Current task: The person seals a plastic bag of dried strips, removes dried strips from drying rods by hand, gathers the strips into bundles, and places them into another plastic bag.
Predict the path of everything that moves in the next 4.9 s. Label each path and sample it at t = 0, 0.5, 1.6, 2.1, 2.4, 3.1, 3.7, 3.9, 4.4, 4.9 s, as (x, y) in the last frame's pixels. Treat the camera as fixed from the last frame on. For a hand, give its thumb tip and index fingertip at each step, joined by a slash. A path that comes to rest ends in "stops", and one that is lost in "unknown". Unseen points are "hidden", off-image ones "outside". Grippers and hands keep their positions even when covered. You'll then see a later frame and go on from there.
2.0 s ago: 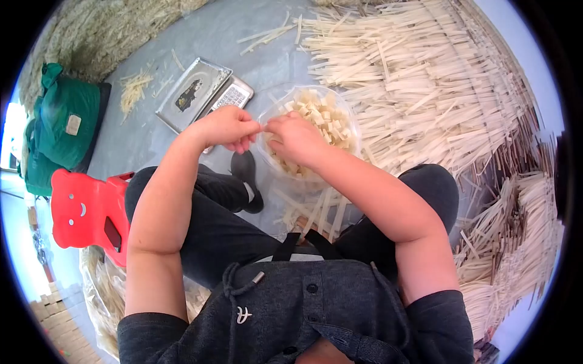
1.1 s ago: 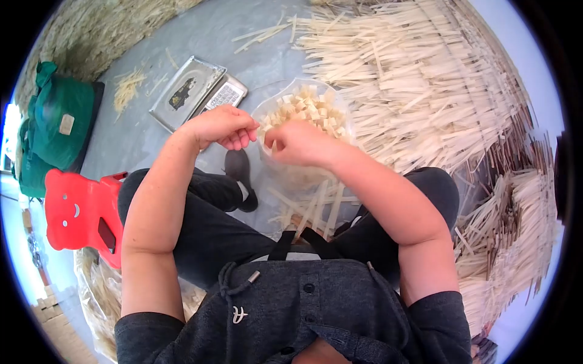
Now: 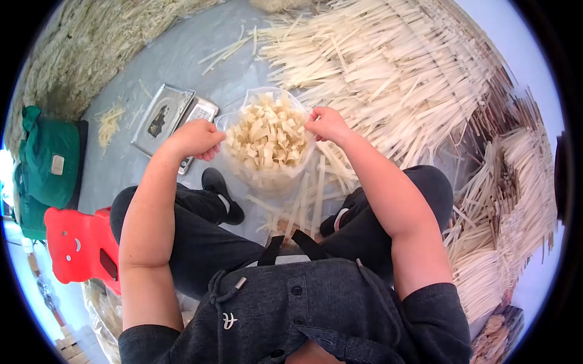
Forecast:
clear zip bag of dried strips: (267, 139) (270, 138) (276, 135) (257, 121) (256, 121) (256, 115) (264, 129) (259, 127) (263, 139) (265, 138)
left hand: (225, 135)/(215, 149) (226, 138)/(216, 151) (235, 123)/(222, 142) (218, 96)/(210, 120) (215, 99)/(203, 127) (198, 90)/(194, 128) (227, 122)/(214, 144) (220, 110)/(209, 114) (226, 114)/(228, 109) (223, 106)/(226, 102)
right hand: (306, 125)/(311, 126) (315, 132)/(314, 134) (316, 125)/(325, 130) (288, 88)/(301, 104) (287, 94)/(298, 109) (305, 72)/(314, 93) (309, 102)/(322, 114) (304, 79)/(310, 80) (259, 121)/(253, 119) (264, 118)/(267, 115)

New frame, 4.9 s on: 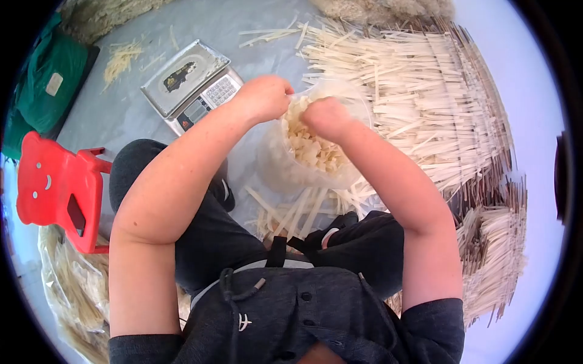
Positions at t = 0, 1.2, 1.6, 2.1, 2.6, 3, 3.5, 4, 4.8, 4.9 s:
clear zip bag of dried strips: (310, 146) (317, 145) (317, 137) (321, 136) (320, 136) (328, 139) (326, 139) (319, 136) (317, 150) (315, 150)
left hand: (288, 99)/(288, 95) (296, 102)/(291, 94) (287, 108)/(274, 115) (292, 105)/(281, 114) (296, 107)/(286, 115) (298, 130)/(274, 138) (298, 111)/(289, 126) (292, 112)/(278, 124) (287, 113)/(267, 125) (286, 114)/(262, 126)
right hand: (312, 125)/(314, 123) (330, 117)/(331, 113) (360, 134)/(357, 135) (356, 137)/(352, 136) (351, 137)/(348, 136) (374, 133)/(384, 131) (353, 131)/(352, 140) (350, 141)/(357, 148) (377, 145)/(373, 149) (381, 119)/(380, 126)

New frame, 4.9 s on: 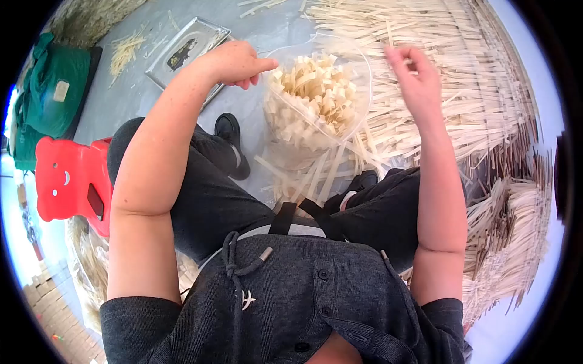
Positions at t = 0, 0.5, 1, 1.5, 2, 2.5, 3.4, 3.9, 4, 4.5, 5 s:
clear zip bag of dried strips: (312, 100) (313, 85) (315, 68) (316, 97) (315, 96) (330, 158) (331, 150) (335, 162) stops
left hand: (274, 65)/(251, 82) (278, 43)/(268, 63) (271, 36)/(263, 60) (275, 64)/(255, 74) (272, 67)/(247, 83) (316, 110)/(302, 131) (326, 134)/(314, 144) (334, 119)/(321, 133) (334, 120)/(318, 135) (333, 115)/(318, 133) (333, 114)/(315, 134)
right hand: (382, 58)/(383, 68) (357, 65)/(361, 81) (362, 67)/(365, 78) (341, 30)/(347, 26) (371, 62)/(390, 72) (350, 118)/(360, 139) (325, 198)/(346, 207) (315, 238)/(327, 242) (319, 237)/(329, 242) (323, 241)/(333, 242) (329, 230)/(338, 238)

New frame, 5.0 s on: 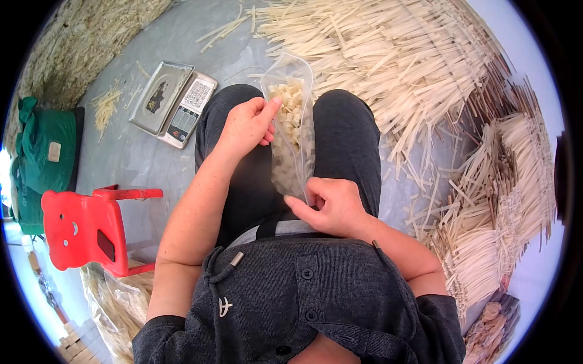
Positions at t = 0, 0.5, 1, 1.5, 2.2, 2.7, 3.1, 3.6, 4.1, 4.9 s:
clear zip bag of dried strips: (291, 136) (292, 134) (292, 132) (289, 128) stops
left hand: (279, 100)/(272, 122) (278, 97)/(272, 118) (290, 194)/(276, 193) (312, 206)/(302, 196) (308, 201)/(291, 204) (309, 202)/(290, 205) stops
right hand: (305, 197)/(317, 204) (305, 189)/(318, 194) (300, 174)/(313, 180) (297, 165)/(310, 172) (297, 157)/(310, 164) (300, 149)/(312, 154) (299, 141)/(310, 145) (297, 135)/(305, 138) (298, 126)/(308, 130) (296, 112)/(305, 118)

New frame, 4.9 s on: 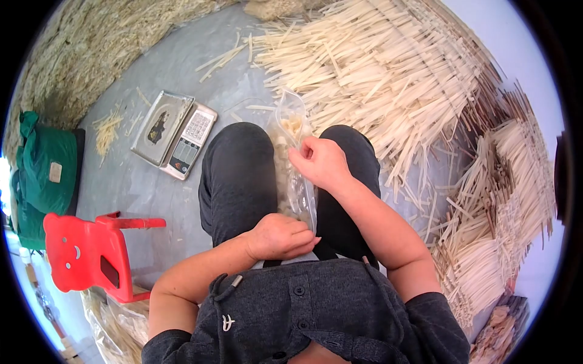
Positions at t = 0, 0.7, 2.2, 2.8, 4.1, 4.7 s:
clear zip bag of dried strips: (291, 167) (292, 166) (294, 164) (295, 176) (294, 187) (295, 186)
left hand: (315, 240)/(297, 242) (315, 243)/(299, 242) (285, 85)/(288, 88) (298, 145)/(278, 152) (297, 168)/(290, 167) (298, 167)/(292, 167)
right hand: (297, 153)/(306, 157) (297, 141)/(305, 145) (296, 126)/(300, 130) (291, 125)/(299, 130) (293, 119)/(300, 121) (293, 110)/(298, 112)

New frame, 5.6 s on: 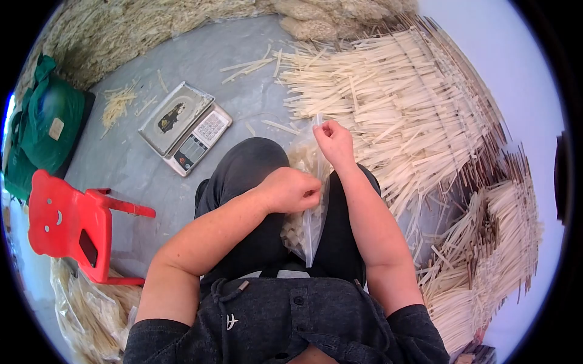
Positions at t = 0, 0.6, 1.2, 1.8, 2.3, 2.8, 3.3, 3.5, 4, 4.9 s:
clear zip bag of dried strips: (305, 213) (306, 212) (306, 213) (308, 191) (281, 178) (283, 181) (286, 174) (287, 175) (285, 173) (282, 165)
left hand: (313, 195)/(306, 194) (314, 195)/(306, 193) (315, 195)/(308, 193) (301, 183)/(292, 178) (266, 160)/(261, 158) (279, 162)/(277, 159) (275, 154)/(271, 150) (275, 154)/(272, 150) (273, 154)/(271, 149) (278, 147)/(277, 142)
right hand: (319, 130)/(321, 132) (318, 123)/(320, 126) (320, 113)/(321, 117) (354, 97)/(355, 103) (351, 144)/(352, 148) (292, 167)/(292, 163) (323, 159)/(321, 154) (337, 160)/(333, 154) (353, 154)/(351, 150) (307, 149)/(305, 145)

